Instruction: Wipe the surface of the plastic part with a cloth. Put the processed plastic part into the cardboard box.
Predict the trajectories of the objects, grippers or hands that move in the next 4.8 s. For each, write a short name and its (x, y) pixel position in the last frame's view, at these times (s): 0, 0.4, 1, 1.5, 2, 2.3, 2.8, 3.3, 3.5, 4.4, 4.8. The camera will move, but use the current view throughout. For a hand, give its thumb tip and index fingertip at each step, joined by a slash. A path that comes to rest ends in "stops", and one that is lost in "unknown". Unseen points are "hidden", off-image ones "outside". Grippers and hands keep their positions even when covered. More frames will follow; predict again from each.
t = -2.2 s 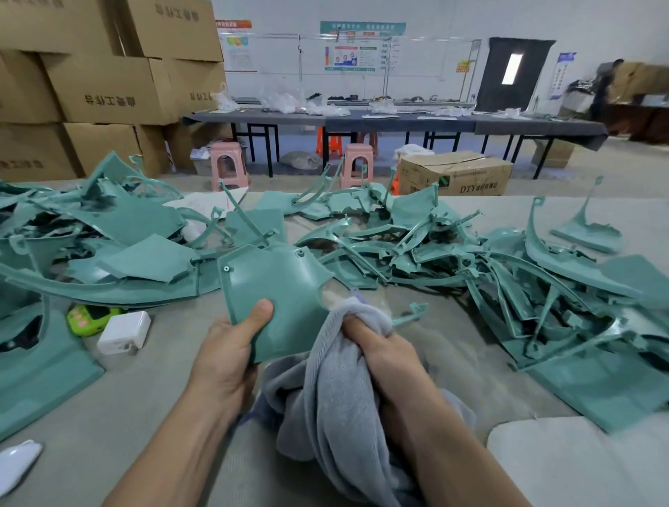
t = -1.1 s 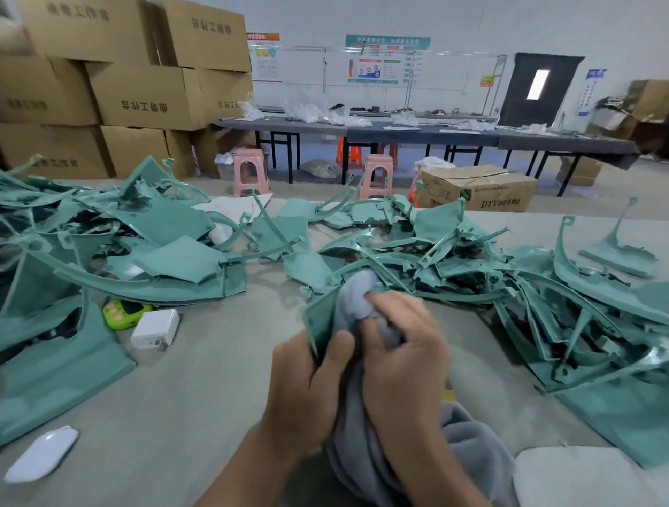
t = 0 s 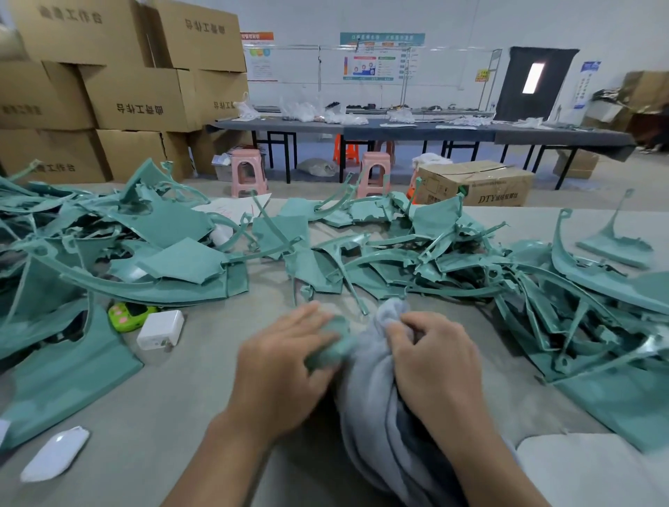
green plastic part with curved arm: (330, 347) (321, 358) (297, 384) (278, 318) (285, 324) (299, 327) (296, 354) (330, 342) (331, 356) (574, 454) hidden
gray-blue cloth: (374, 408) (386, 431) (369, 442) (328, 416) (327, 423) (318, 442) (384, 446) (390, 446) (386, 451) (326, 347) (326, 347)
left hand: (338, 351)/(344, 322) (309, 343)/(269, 303) (308, 357)/(287, 311) (293, 314)/(311, 322) (278, 301)/(313, 306) (271, 297)/(307, 320) (244, 293)/(290, 304) (303, 320)/(315, 310) (305, 304)/(314, 318) (558, 381)/(594, 390) unknown
right hand: (397, 318)/(401, 348) (386, 359)/(386, 361) (366, 377)/(342, 374) (299, 369)/(322, 301) (319, 368)/(303, 335) (299, 408)/(285, 386) (349, 324)/(358, 286) (350, 334)/(347, 321) (344, 333)/(341, 334) outside/(604, 370) unknown

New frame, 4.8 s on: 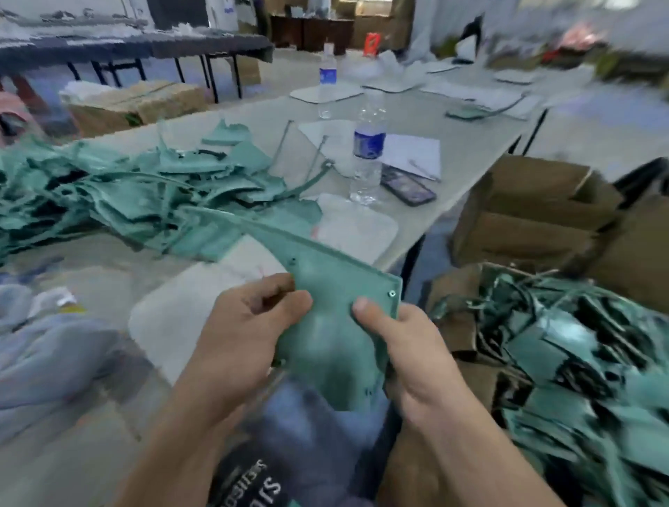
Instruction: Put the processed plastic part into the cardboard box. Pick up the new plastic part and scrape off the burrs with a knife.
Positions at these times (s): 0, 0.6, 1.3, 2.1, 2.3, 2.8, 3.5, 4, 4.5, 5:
green plastic part with curved arm: (334, 319) outside hidden hidden hidden hidden hidden hidden hidden hidden
gray-blue cloth: (47, 355) (47, 355) (47, 355) outside outside outside stops
yellow-handled knife: (71, 308) hidden hidden (80, 313) (80, 305) (79, 271) (57, 256) (35, 283) outside (2, 307)
left hand: (313, 301)/(326, 296) (585, 462)/(585, 441) (446, 350)/(444, 340) outside outside outside outside outside outside outside
right hand: (351, 307)/(336, 301) outside/(656, 490) (400, 355)/(377, 342) (73, 294)/(98, 307) (66, 300)/(99, 302) (71, 288)/(68, 288) (37, 264)/(15, 276) (21, 293)/(22, 303) outside/(1, 338) outside/(21, 322)

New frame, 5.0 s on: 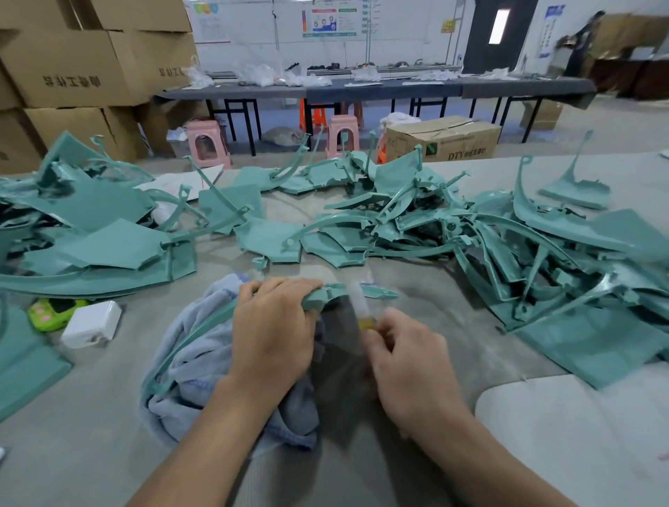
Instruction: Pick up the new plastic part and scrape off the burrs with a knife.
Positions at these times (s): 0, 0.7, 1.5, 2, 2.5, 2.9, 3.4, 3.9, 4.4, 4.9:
yellow-handled knife: (365, 319) (373, 299) (357, 312) (423, 307) (428, 292) (407, 305) (444, 285) (385, 311) (405, 294) (421, 291)
green plastic part with curved arm: (326, 294) (333, 282) (334, 288) (322, 302) (327, 303) (365, 320) (388, 254) (355, 283) (352, 276) (344, 278)
left hand: (307, 307)/(318, 288) (315, 285)/(304, 297) (319, 291)/(305, 302) (301, 302)/(305, 312) (298, 299)/(311, 310) (314, 326)/(349, 283) (366, 320)/(336, 248) (332, 358)/(359, 288) (325, 326)/(343, 276) (317, 323)/(330, 281)
right hand: (365, 324)/(376, 347) (370, 307)/(385, 333) (357, 322)/(377, 342) (419, 305)/(426, 331) (427, 297)/(426, 318) (407, 311)/(396, 315) (437, 283)/(422, 287) (382, 317)/(359, 318) (403, 300)/(389, 309) (420, 297)/(413, 314)

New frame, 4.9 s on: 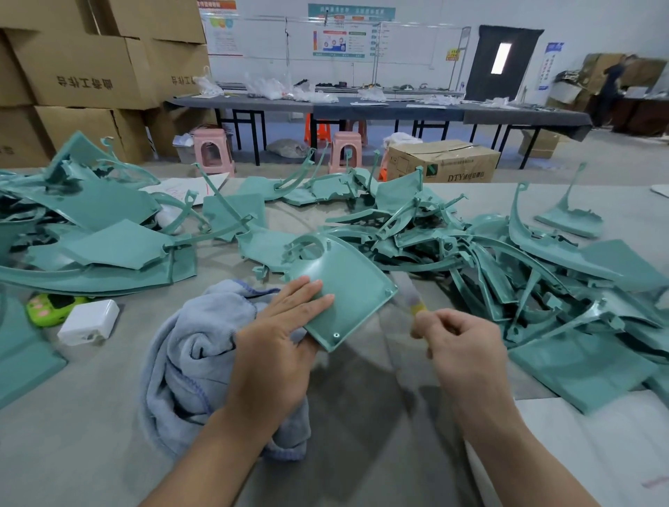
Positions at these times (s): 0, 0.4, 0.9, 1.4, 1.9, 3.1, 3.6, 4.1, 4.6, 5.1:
yellow-handled knife: (416, 306) (423, 302) (416, 308) (437, 288) (412, 294) (419, 291) (447, 289) (435, 305) (446, 305) (406, 314)
green plastic part with curved arm: (343, 290) (344, 293) (340, 325) (362, 302) (327, 276) (292, 283) (277, 280) (281, 282) (280, 280) (308, 337)
left hand: (313, 333)/(329, 292) (312, 330)/(330, 296) (293, 347)/(329, 348) (278, 314)/(309, 269) (339, 320)/(340, 323) (273, 295)/(295, 296) (255, 293)/(265, 294) (256, 293)/(266, 291) (254, 291)/(265, 288) (287, 316)/(292, 328)
right hand: (416, 313)/(408, 329) (422, 308)/(415, 326) (413, 317)/(396, 323) (431, 290)/(418, 296) (409, 290)/(391, 291) (416, 297)/(406, 311) (444, 293)/(427, 316) (431, 306)/(415, 329) (438, 306)/(428, 315) (402, 318)/(396, 337)

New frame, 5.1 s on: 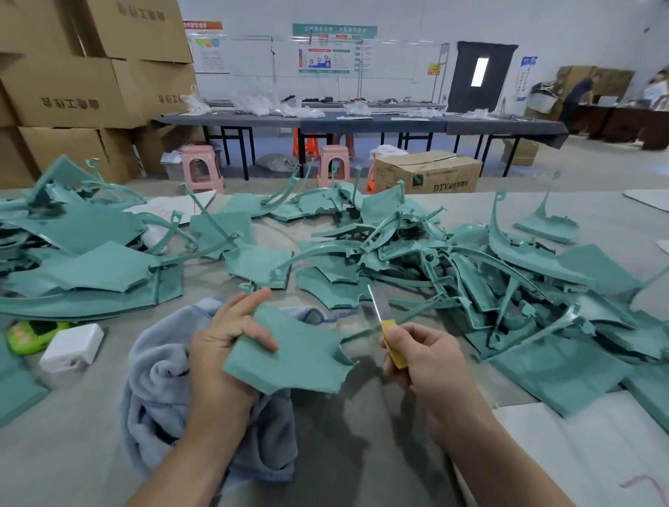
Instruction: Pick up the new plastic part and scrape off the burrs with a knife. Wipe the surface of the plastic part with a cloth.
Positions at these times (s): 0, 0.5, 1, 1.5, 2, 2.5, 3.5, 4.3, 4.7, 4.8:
gray-blue cloth: (183, 387) (183, 387) (183, 387) (183, 387) (183, 387) (183, 387) (187, 404) (285, 404) (282, 417) (296, 413)
yellow-handled knife: (388, 328) (364, 344) (412, 327) (380, 326) (348, 343) (408, 323) (402, 370) stops
green plastic part with curved arm: (293, 355) (298, 358) (302, 355) (305, 348) (320, 377) (269, 318) (157, 292) (272, 301) (258, 304) (282, 305)
left hand: (272, 335)/(276, 347) (280, 349)/(280, 349) (280, 353)/(288, 340) (261, 323)/(265, 307) (294, 347)/(311, 329) (233, 304)/(239, 289) (149, 315)/(153, 320) (258, 305)/(275, 337) (256, 305)/(272, 338) (278, 316)/(288, 333)
right hand: (386, 331)/(381, 351) (367, 348)/(372, 368) (412, 324)/(413, 351) (386, 330)/(388, 358) (352, 347)/(358, 369) (417, 323)/(417, 354) (203, 374)/(214, 364) (309, 302)/(330, 259) (297, 301)/(317, 254) (318, 287)/(346, 251)

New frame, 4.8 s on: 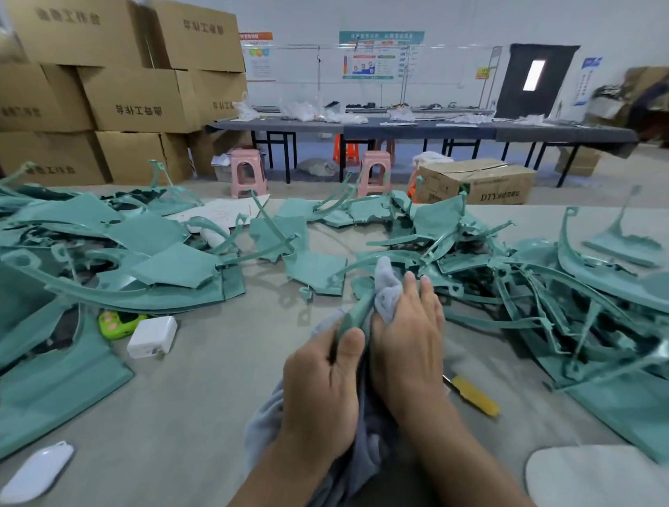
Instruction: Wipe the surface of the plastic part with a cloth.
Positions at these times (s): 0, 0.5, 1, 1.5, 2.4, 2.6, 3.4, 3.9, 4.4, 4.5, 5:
gray-blue cloth: (361, 423) (370, 417) (335, 437) (334, 434) (332, 434) (342, 428) (342, 378) (335, 452) (326, 451) (326, 453) (409, 416)
green plastic part with curved arm: (355, 316) (371, 326) (302, 320) (298, 340) (298, 344) (313, 340) (306, 319) (319, 338) (314, 321) (318, 320) (335, 430)
left hand: (353, 326)/(359, 344) (357, 328)/(350, 342) (289, 312)/(310, 333) (265, 314)/(297, 321) (270, 322)/(287, 324) (281, 327)/(292, 334) (287, 306)/(302, 327) (322, 355)/(333, 323) (298, 315)/(303, 315) (297, 311)/(305, 318) (359, 391)/(358, 391)
right hand: (382, 298)/(411, 264) (409, 329)/(416, 272) (338, 346)/(331, 291) (346, 356)/(336, 305) (362, 365)/(334, 309) (400, 345)/(378, 331) (294, 399)/(276, 339) (377, 331)/(374, 304) (301, 401)/(299, 405) (314, 389)/(304, 389) (393, 320)/(391, 313)

